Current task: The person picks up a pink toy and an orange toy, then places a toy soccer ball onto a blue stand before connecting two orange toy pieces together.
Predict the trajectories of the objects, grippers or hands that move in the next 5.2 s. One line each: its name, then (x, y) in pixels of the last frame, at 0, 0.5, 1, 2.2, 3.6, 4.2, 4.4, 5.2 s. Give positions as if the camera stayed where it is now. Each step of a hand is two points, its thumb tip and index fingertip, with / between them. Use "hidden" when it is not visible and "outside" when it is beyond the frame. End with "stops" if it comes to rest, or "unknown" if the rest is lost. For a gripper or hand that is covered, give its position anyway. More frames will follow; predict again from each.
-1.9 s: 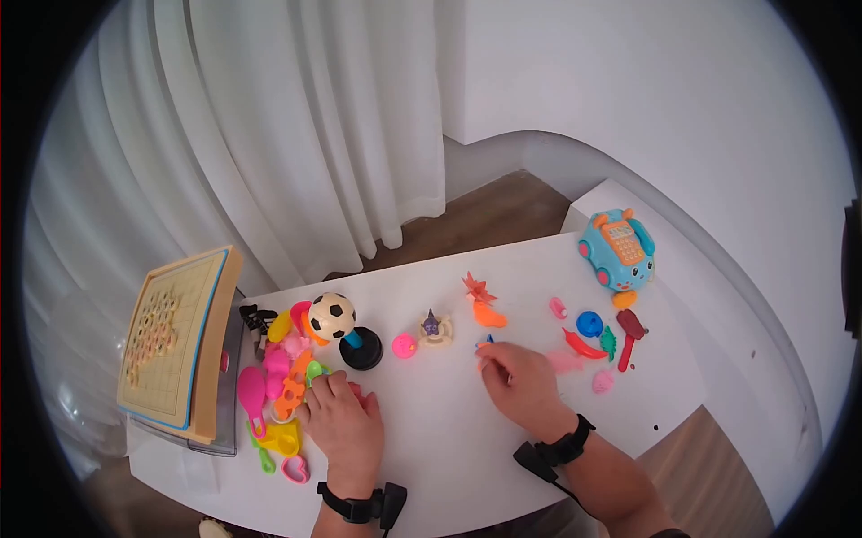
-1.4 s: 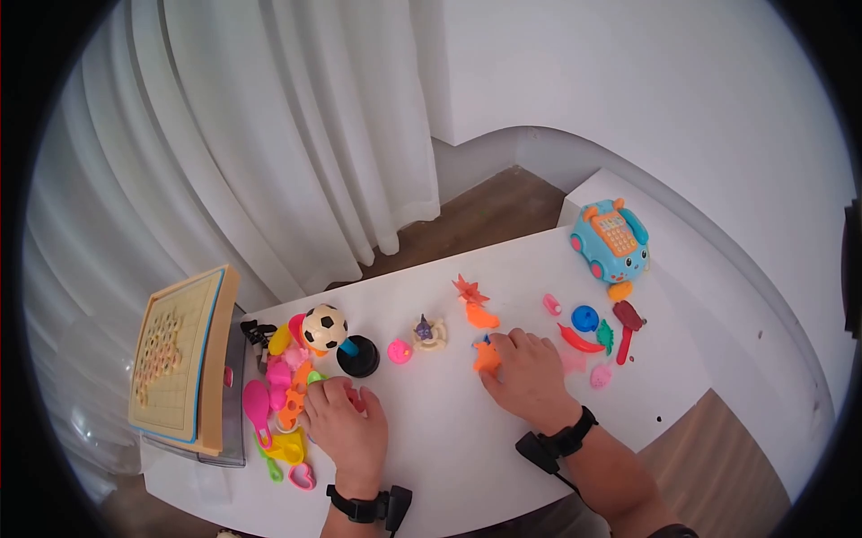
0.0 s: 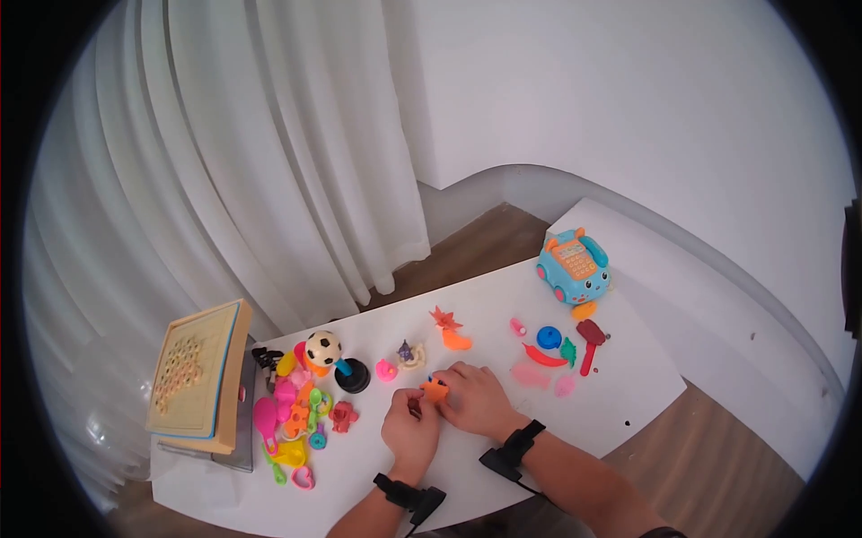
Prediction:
small pink toy with white tip: (517, 325) (517, 325) (517, 325) (428, 383) (418, 405) (434, 400) (431, 402) hidden
pale pink fish mold: (531, 375) (531, 375) hidden hidden (526, 378) (488, 365) (453, 360) (428, 386)
left hand: (424, 398)/(419, 395) (413, 396)/(409, 395) (413, 398)/(411, 396) (434, 413)/(405, 374) (427, 402)/(405, 403) (432, 409)/(412, 396) (430, 404)/(411, 395) (396, 389)/(407, 396)
right hand: (443, 402)/(439, 378) (441, 394)/(438, 369) (507, 367)/(506, 353) (421, 382)/(412, 375) (514, 375)/(515, 361) (498, 374)/(497, 364) (464, 364)/(466, 354) (444, 382)/(440, 374)

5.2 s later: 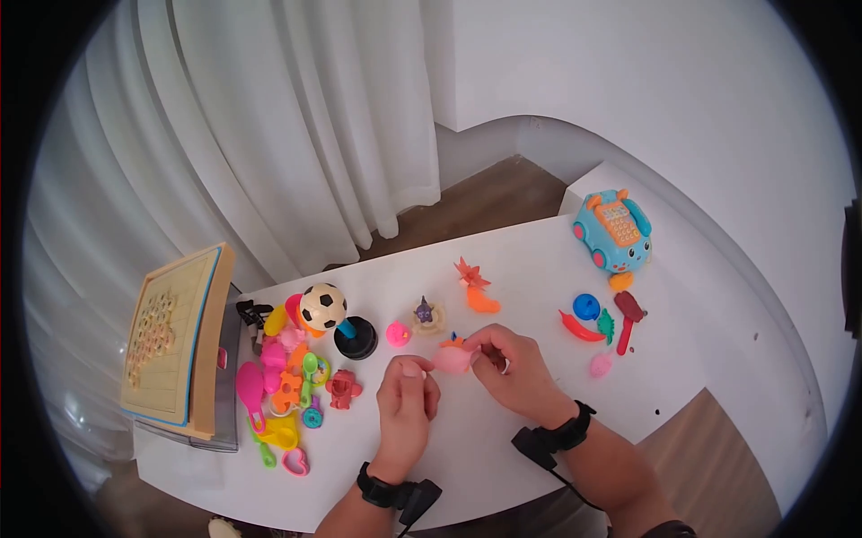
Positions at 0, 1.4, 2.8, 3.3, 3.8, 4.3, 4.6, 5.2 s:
orange animal-shaped mold: (451, 344) (451, 344) (442, 341) (436, 374) hidden hidden hidden hidden
blue star cutter: (454, 336) (454, 336) (456, 347) (450, 351) (456, 364) (456, 364) (452, 371) (452, 375)
small pink toy with white tip: hidden (487, 335) hidden hidden (490, 343) (479, 353) (461, 358) (459, 365)
pale pink fish mold: (454, 359) (462, 381) stops
left hand: (417, 364)/(429, 372) (442, 372)/(442, 364) (459, 397)/(446, 355) (447, 394)/(429, 365) (454, 391)/(440, 354) (452, 393)/(440, 364) (447, 391)/(439, 372) (450, 391)/(441, 379)
right hand: (476, 355)/(472, 345) (487, 352)/(491, 335) (477, 367)/(463, 342) (474, 369)/(462, 349) (506, 352)/(501, 333) (486, 363)/(483, 347) (472, 369)/(470, 355) (468, 375)/(468, 360)

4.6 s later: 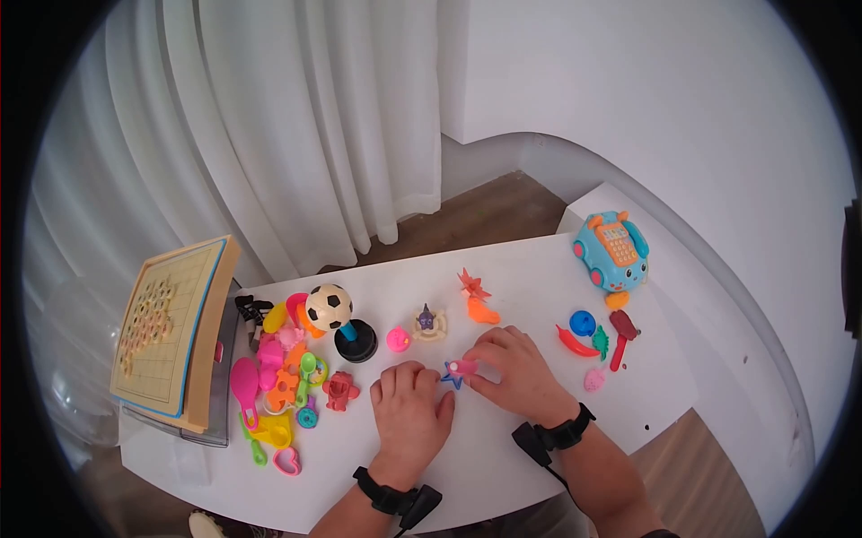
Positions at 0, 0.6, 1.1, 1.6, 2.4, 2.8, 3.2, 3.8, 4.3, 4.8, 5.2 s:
orange animal-shaped mold: hidden hidden hidden hidden hidden hidden hidden (435, 388) (437, 376) (445, 383) (454, 376)
blue star cutter: (453, 378) (451, 382) (455, 377) (453, 375) (464, 339) stops
small pink toy with white tip: (461, 366) (458, 373) (457, 372) (457, 369) (467, 335) (465, 331) stops
left hand: (445, 397)/(439, 379) (448, 398)/(439, 386) (445, 395)/(430, 360) unknown
right hand: (471, 378)/(470, 364) (467, 383)/(467, 368) (469, 386)/(466, 346) (471, 383)/(467, 359) (471, 353)/(483, 334) (472, 349)/(486, 322) (488, 356)/(492, 321) (493, 352)/(490, 332) (470, 388)/(452, 354) (462, 380)/(461, 375) (470, 370)/(475, 368)

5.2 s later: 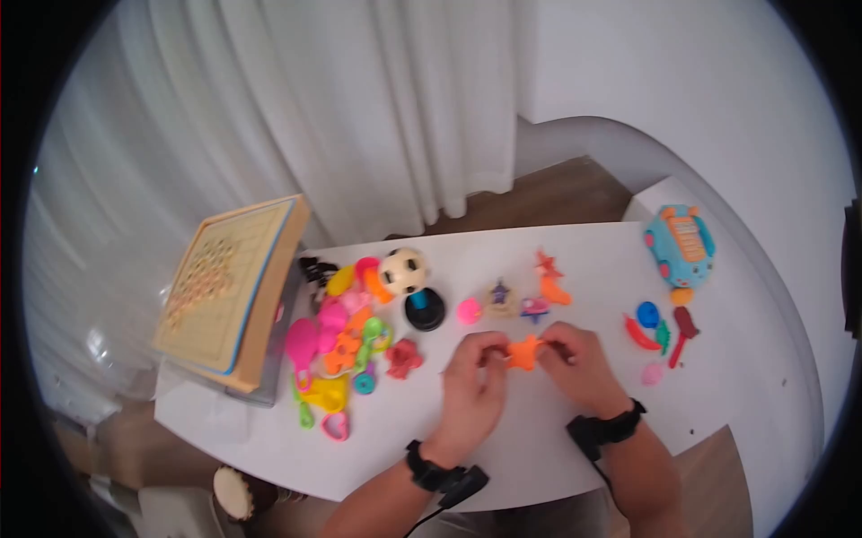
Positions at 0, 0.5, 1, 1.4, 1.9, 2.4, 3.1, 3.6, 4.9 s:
pale pink fish mold: (503, 403) (503, 403) (503, 403) (503, 403) (525, 383) (514, 369) (518, 367) (512, 366) (507, 368)
left hand: (495, 351)/(501, 340) (496, 364)/(505, 349) (499, 380)/(497, 342) (485, 406)/(464, 349) (514, 374)/(500, 364) (463, 328)/(496, 350) (483, 336)/(499, 360) (513, 381)/(508, 355) (511, 373)/(495, 358)

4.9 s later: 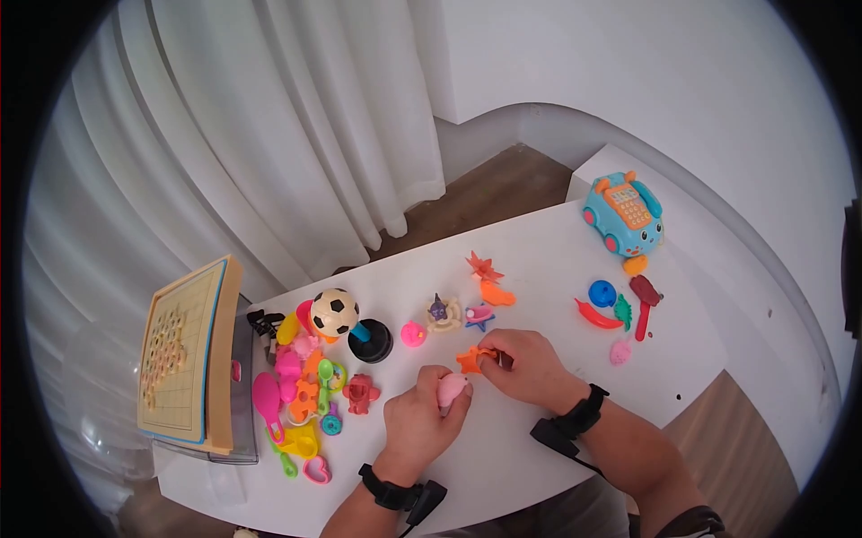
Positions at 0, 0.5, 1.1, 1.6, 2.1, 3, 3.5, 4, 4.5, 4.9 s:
orange animal-shaped mold: (473, 359) (467, 354) (466, 349) (466, 349) (466, 349) (470, 358) (456, 362) (438, 381) (433, 382) (427, 383)
pale pink fish mold: (451, 389) (451, 386) (460, 401) (453, 381) (447, 380) (437, 371) (437, 393) (443, 383) stops
left hand: (465, 387)/(446, 376) (459, 391)/(449, 372) (474, 401)/(457, 381) (468, 394)/(454, 371) (462, 387)/(447, 373) (432, 388)/(431, 363) (449, 388)/(430, 373) (443, 387)/(429, 382) (440, 386)/(425, 381) (435, 379)/(420, 376)
right hand: (486, 361)/(485, 353) (484, 362)/(478, 344) (462, 390)/(471, 374) (469, 373)/(465, 372) (473, 378)/(470, 379) (485, 373)/(489, 349) (465, 389)/(479, 355) (484, 387)/(459, 355) (481, 394)/(454, 376) (479, 401)/(448, 386)

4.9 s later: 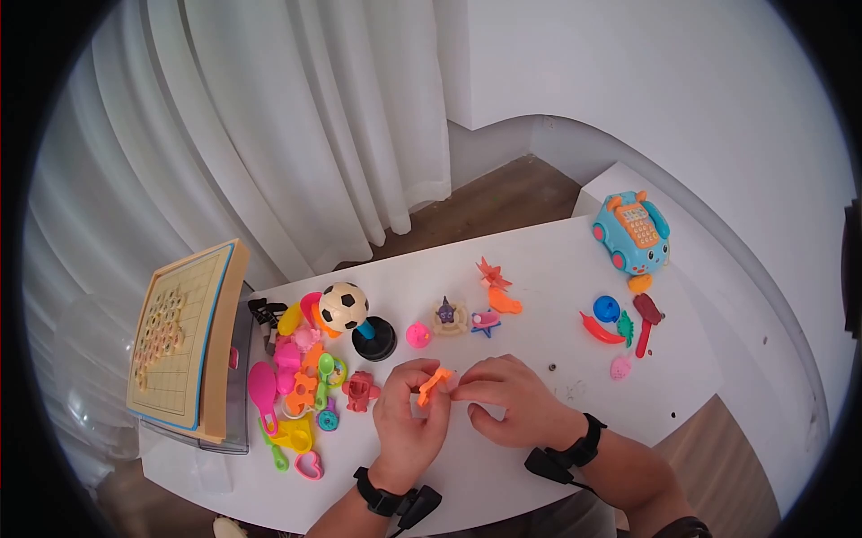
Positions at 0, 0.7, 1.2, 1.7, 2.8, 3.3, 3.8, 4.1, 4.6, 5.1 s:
right hand: (482, 406)/(454, 389) (483, 399)/(460, 379) (479, 407)/(452, 390) (484, 404)/(454, 372) (481, 402)/(459, 368) (481, 403)/(458, 373) (481, 399)/(459, 374) (481, 402)/(461, 376) (483, 393)/(467, 374) (472, 397)/(456, 363)

